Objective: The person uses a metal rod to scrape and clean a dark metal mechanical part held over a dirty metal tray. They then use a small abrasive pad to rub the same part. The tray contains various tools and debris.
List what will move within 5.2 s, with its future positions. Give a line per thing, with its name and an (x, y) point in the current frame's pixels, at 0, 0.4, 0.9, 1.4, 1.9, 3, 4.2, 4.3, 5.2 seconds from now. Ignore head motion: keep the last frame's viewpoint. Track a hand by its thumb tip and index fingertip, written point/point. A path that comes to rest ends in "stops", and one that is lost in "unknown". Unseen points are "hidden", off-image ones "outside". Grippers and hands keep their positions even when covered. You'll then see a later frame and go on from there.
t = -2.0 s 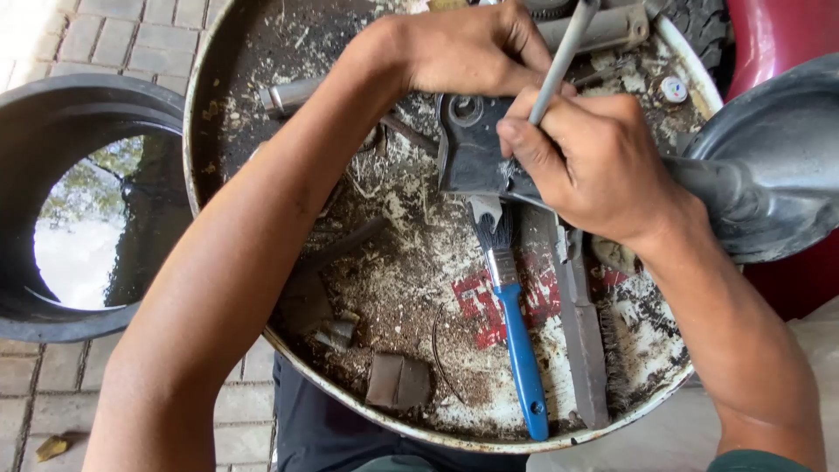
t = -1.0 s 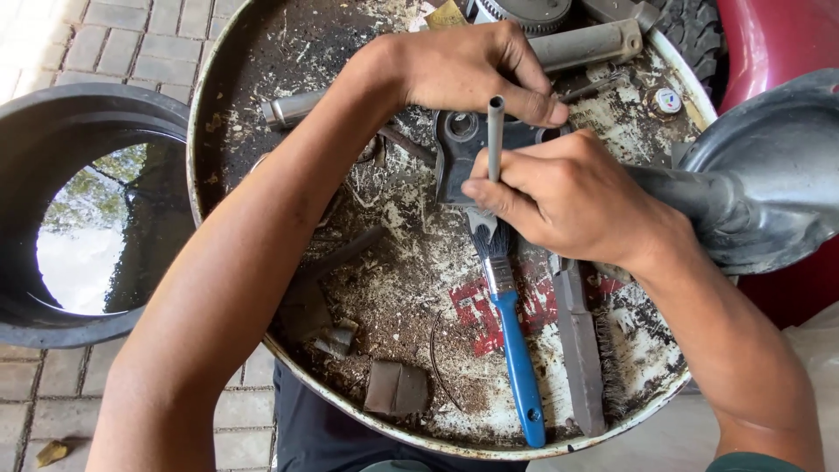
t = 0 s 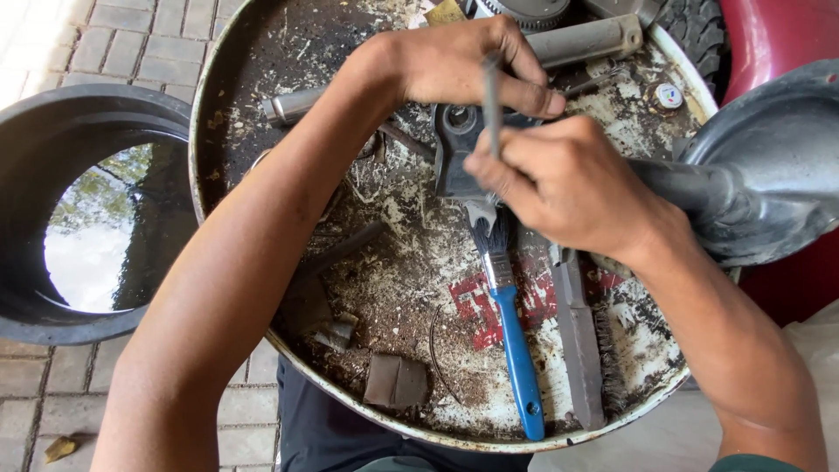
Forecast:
thin metal rod with wire brush tip: (493, 125) (524, 89) (522, 90) (527, 87) (505, 113) (691, 149) (656, 161) (661, 155) (619, 165)
dark metal strut with bracket and spring cup: (671, 185) (671, 185) (668, 190) (674, 188) (672, 186) (612, 185) (757, 146) (774, 155) (745, 174)
left hand: (557, 110)/(541, 134) (554, 112)/(523, 127) (547, 113)/(526, 130) (539, 113)/(509, 124) (556, 110)/(514, 126) (560, 113)/(545, 136) (552, 143)/(540, 161) (555, 144)/(524, 164) (543, 144)/(525, 162)
right hand: (473, 171)/(484, 183) (490, 138)/(490, 156) (485, 139)/(490, 148) (491, 138)/(488, 159) (476, 166)/(484, 187) (609, 114)/(568, 152) (547, 180)/(554, 175) (549, 180)/(561, 173) (511, 201)/(519, 192)

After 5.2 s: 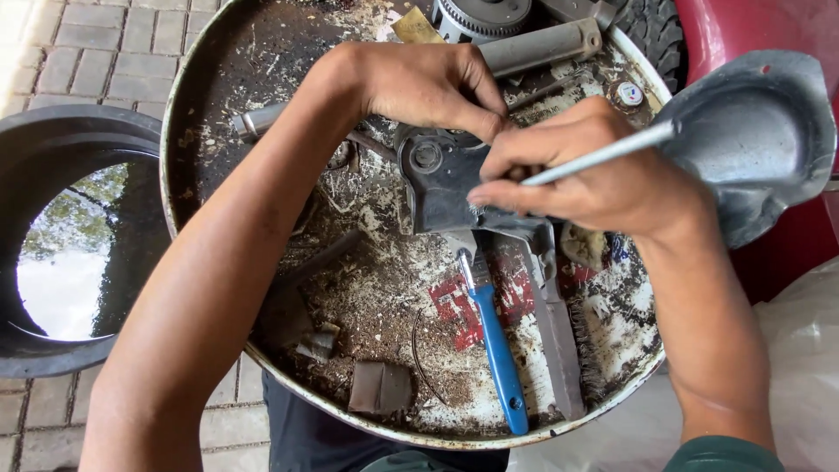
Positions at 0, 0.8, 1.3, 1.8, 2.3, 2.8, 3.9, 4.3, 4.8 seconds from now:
thin metal rod with wire brush tip: (577, 165) (594, 126) (502, 190) (583, 134) (469, 200) (549, 138) (492, 189) (522, 162) (564, 151)
dark metal strut with bracket and spring cup: (692, 168) (704, 159) (653, 184) (695, 163) (633, 190) (687, 172) (636, 190) (651, 188) (700, 171)
left hand: (507, 148)/(492, 166) (512, 144)/(466, 158) (517, 143)/(477, 169) (508, 143)/(486, 166) (518, 143)/(457, 151) (516, 149)/(486, 173) (514, 145)/(477, 168) (513, 145)/(480, 172) (514, 146)/(507, 163)
right hand: (478, 205)/(486, 195) (501, 171)/(505, 173) (442, 205)/(467, 205) (496, 174)/(505, 176) (451, 197)/(420, 192) (500, 152)/(477, 158) (451, 192)/(436, 212) (474, 172)/(455, 189) (514, 174)/(506, 194)

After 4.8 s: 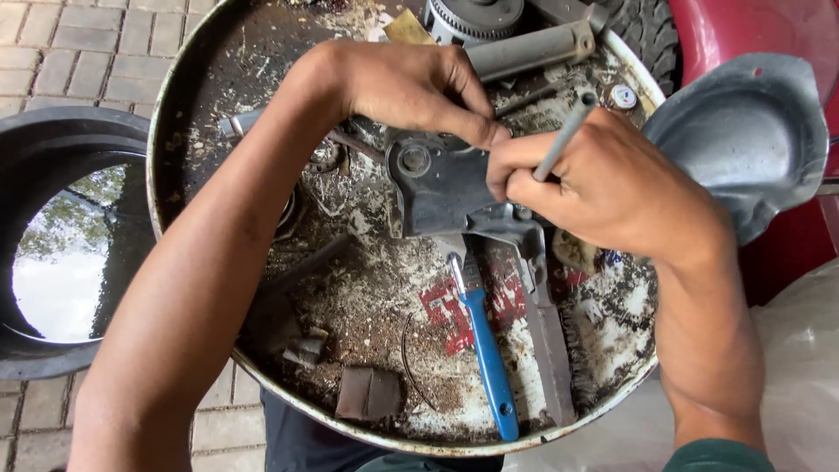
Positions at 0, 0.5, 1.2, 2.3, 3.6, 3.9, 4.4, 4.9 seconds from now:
thin metal rod with wire brush tip: (553, 153) (501, 173) (491, 192) (446, 215) (508, 143) (458, 192) (639, 169) (645, 218)
dark metal strut with bracket and spring cup: (688, 173) (652, 186) (633, 191) (626, 197) (667, 190) (629, 193) (723, 178) (703, 203)
left hand: (503, 148)/(498, 165) (499, 151)/(492, 173) (504, 146)/(473, 176) (508, 146)/(479, 170) (494, 145)/(477, 170) (503, 140)/(489, 164) (502, 150)/(497, 169) (514, 149)/(474, 161)
right hand: (504, 176)/(496, 196) (474, 180)/(472, 207) (441, 197)/(434, 215) (432, 213)/(427, 227) (479, 167)/(477, 197) (438, 201)/(427, 232) (522, 162)/(512, 176) (585, 173)/(567, 203)

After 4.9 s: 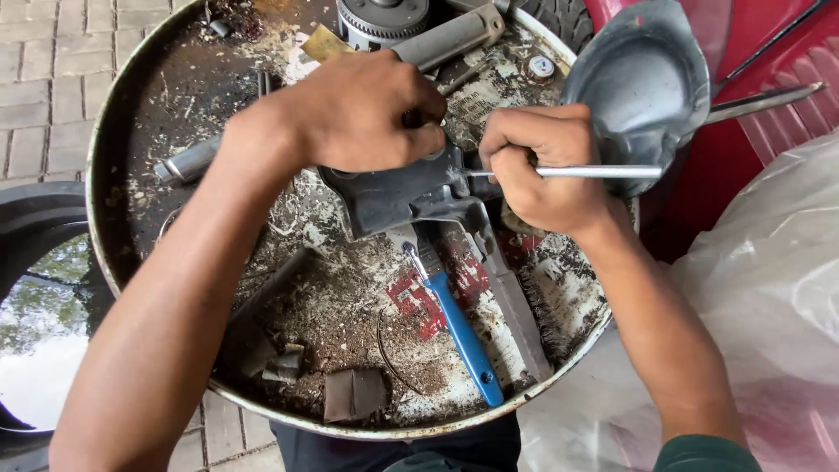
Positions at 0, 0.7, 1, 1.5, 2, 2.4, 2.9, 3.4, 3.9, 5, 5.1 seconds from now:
thin metal rod with wire brush tip: (564, 172) (557, 153) (548, 152) (544, 158) (545, 135) (556, 179) (553, 168) (555, 154) (560, 152) (546, 152) (560, 139)
dark metal strut with bracket and spring cup: (610, 147) (607, 156) (602, 159) (597, 163) (603, 151) (593, 147) (586, 145) (592, 162) (596, 159) (581, 156) (595, 150)
left hand: (437, 135)/(404, 153) (448, 128)/(399, 144) (456, 130)/(419, 162) (450, 128)/(405, 144) (448, 130)/(401, 145) (452, 121)/(401, 148) (445, 122)/(398, 129) (442, 122)/(398, 133) (446, 121)/(395, 131) (454, 115)/(401, 138) (452, 114)/(400, 139)
right hand: (503, 143)/(495, 173) (491, 144)/(491, 178) (483, 151)/(483, 182) (475, 149)/(476, 178) (480, 141)/(496, 178) (483, 150)/(478, 173) (475, 144)/(473, 172) (482, 138)/(480, 168) (490, 135)/(485, 165) (471, 138)/(463, 171) (489, 124)/(484, 157)

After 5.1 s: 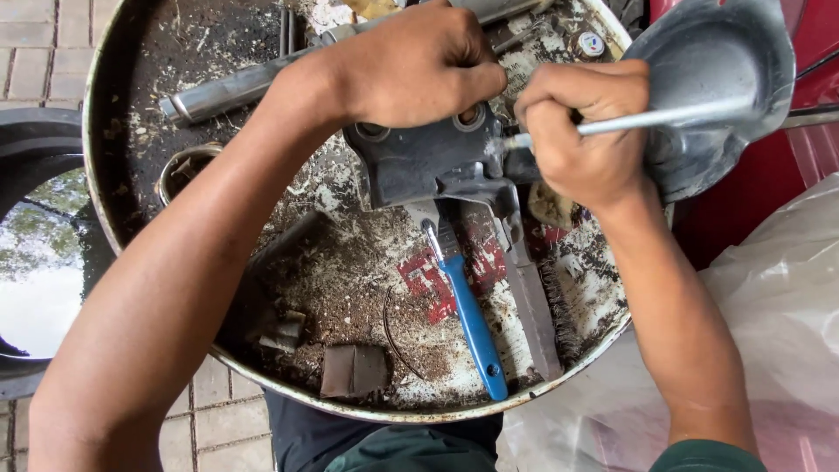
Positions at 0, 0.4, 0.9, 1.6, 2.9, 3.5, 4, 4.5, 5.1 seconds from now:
thin metal rod with wire brush tip: (619, 125) (614, 134) (607, 115) (589, 162) (609, 135) (610, 126) (661, 61) (657, 57) (602, 115)
dark metal strut with bracket and spring cup: (658, 142) (652, 150) (673, 136) (650, 136) (650, 144) (650, 139) (553, 158) (551, 142) (671, 131)
left hand: (499, 81)/(439, 101) (499, 78)/(437, 97) (503, 80)/(438, 98) (504, 79)/(438, 97) (503, 79)/(437, 102) (509, 81)/(446, 105) (495, 109)/(451, 110) (512, 107)/(456, 99) (500, 69)/(479, 70)
right hand: (540, 97)/(527, 135) (530, 107)/(521, 142) (535, 120)/(534, 161) (516, 124)/(515, 163) (517, 124)/(510, 160) (521, 125)/(508, 160) (511, 111)/(495, 133) (595, 25)/(531, 83) (516, 108)/(513, 130)

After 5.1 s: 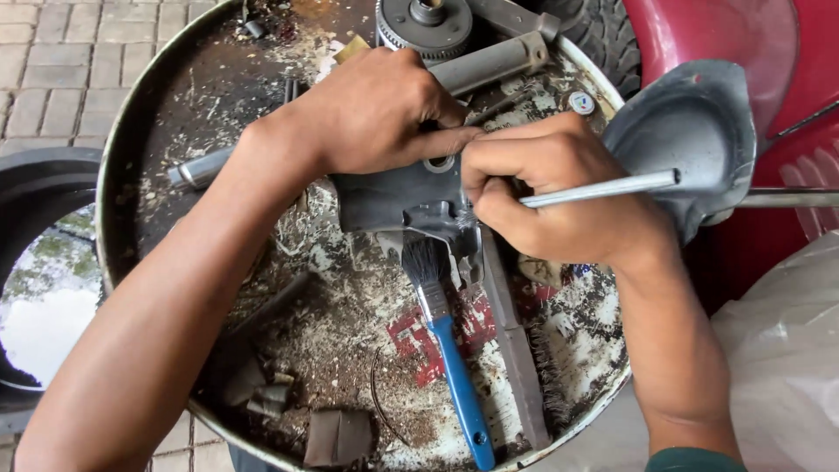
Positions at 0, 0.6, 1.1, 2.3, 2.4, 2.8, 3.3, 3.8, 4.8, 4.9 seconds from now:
thin metal rod with wire brush tip: (574, 194) (571, 195) (565, 208) (563, 184) (562, 183) (569, 190) (587, 218) (588, 215) (566, 171) (566, 174)
dark metal strut with bracket and spring cup: (649, 199) (629, 200) (622, 197) (646, 191) (647, 190) (647, 200) (622, 196) stops
left hand: (480, 138)/(463, 135) (480, 137)/(460, 139) (484, 134)/(467, 139) (483, 131)/(454, 145) (485, 132)/(450, 148) (486, 132)/(431, 148) (491, 136)/(423, 136) (491, 134)/(422, 136) (488, 138)/(430, 144) (490, 138)/(425, 147)
right hand: (492, 184)/(490, 204) (496, 188)/(496, 219) (497, 173)/(494, 199) (501, 178)/(531, 198) (495, 178)/(519, 204) (498, 179)/(527, 211) (502, 194)/(499, 224) (492, 182)/(501, 217) (487, 174)/(524, 212) (493, 177)/(522, 199)

